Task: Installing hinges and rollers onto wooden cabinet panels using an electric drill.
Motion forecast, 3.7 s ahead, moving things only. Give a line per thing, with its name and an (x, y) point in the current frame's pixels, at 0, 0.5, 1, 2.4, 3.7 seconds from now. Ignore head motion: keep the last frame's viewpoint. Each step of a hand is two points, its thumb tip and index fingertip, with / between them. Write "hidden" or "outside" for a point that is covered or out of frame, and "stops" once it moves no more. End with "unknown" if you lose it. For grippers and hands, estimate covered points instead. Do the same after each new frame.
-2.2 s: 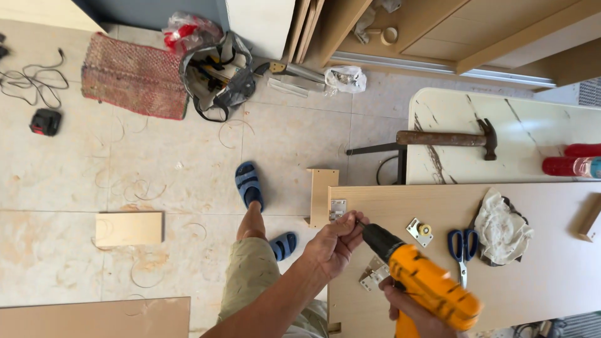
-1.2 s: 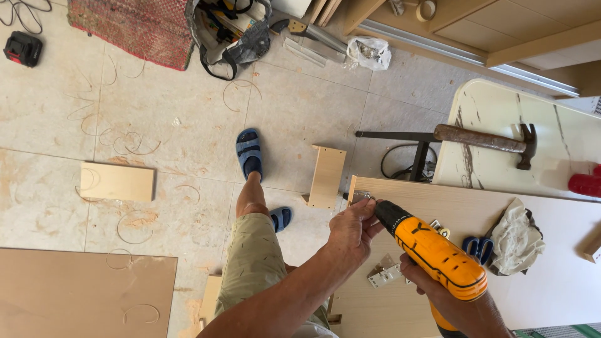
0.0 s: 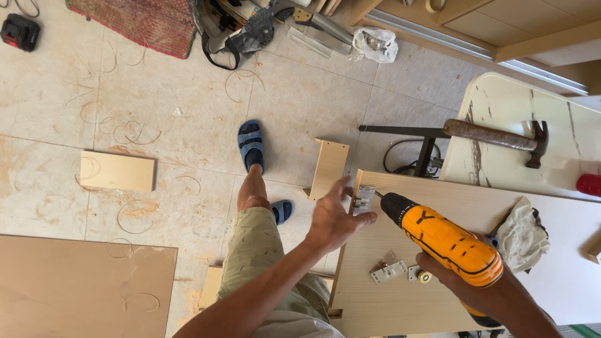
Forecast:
left hand: (369, 210)/(348, 181) (368, 214)/(364, 199) (368, 216)/(361, 200) (412, 279)/(426, 259) (294, 83)/(302, 84)
right hand: (416, 259)/(427, 259) (420, 255)/(432, 252) (419, 251)/(428, 241) unknown

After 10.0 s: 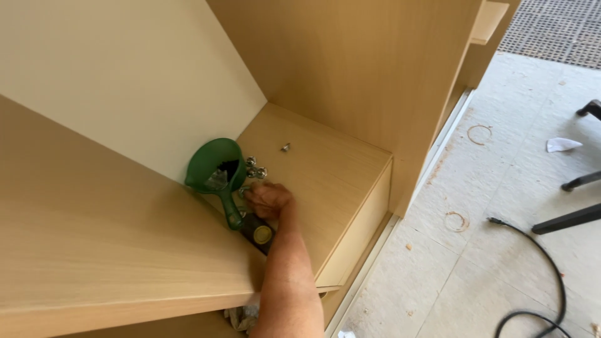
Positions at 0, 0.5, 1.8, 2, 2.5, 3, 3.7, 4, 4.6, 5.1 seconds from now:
left hand: (273, 179)/(266, 182) (278, 193)/(276, 195) unknown

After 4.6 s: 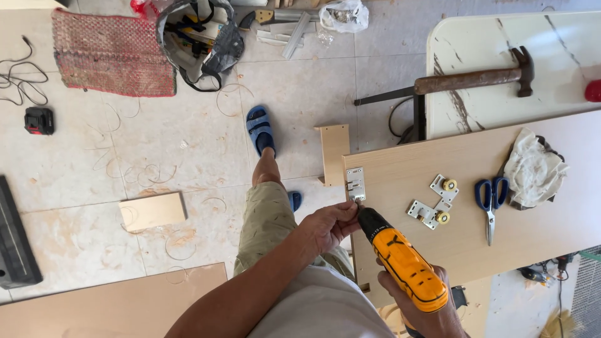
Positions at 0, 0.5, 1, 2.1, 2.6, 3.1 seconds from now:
orange cordless drill: (406, 265) (407, 257) (407, 253) (404, 249) (398, 246) (470, 286)
left hand: (355, 206)/(358, 205) (354, 204)/(358, 205) (354, 205)/(358, 206) (353, 168)/(349, 172) (353, 167)/(349, 172) (355, 197)/(350, 183)
right hand: (381, 276)/(387, 265) (380, 270)/(388, 262) (379, 266)/(387, 263) (380, 261)/(392, 258) (386, 257)/(397, 235) (433, 292)/(451, 268)

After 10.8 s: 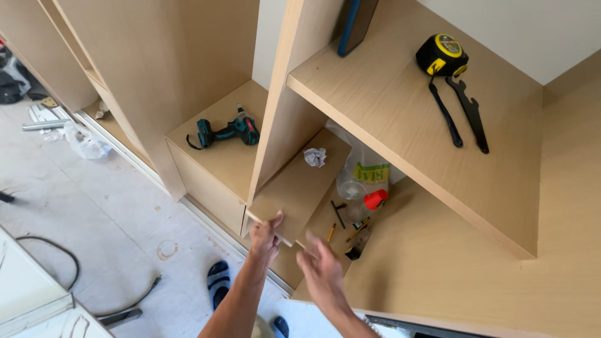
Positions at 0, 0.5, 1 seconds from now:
loose wooden shelf board: (299, 188) (284, 234) (274, 269)
crumpled white paper ball: (315, 157) (303, 189) (272, 255)
right hand: (300, 255)/(309, 235) (293, 196)/(302, 182) (274, 264)/(274, 248)

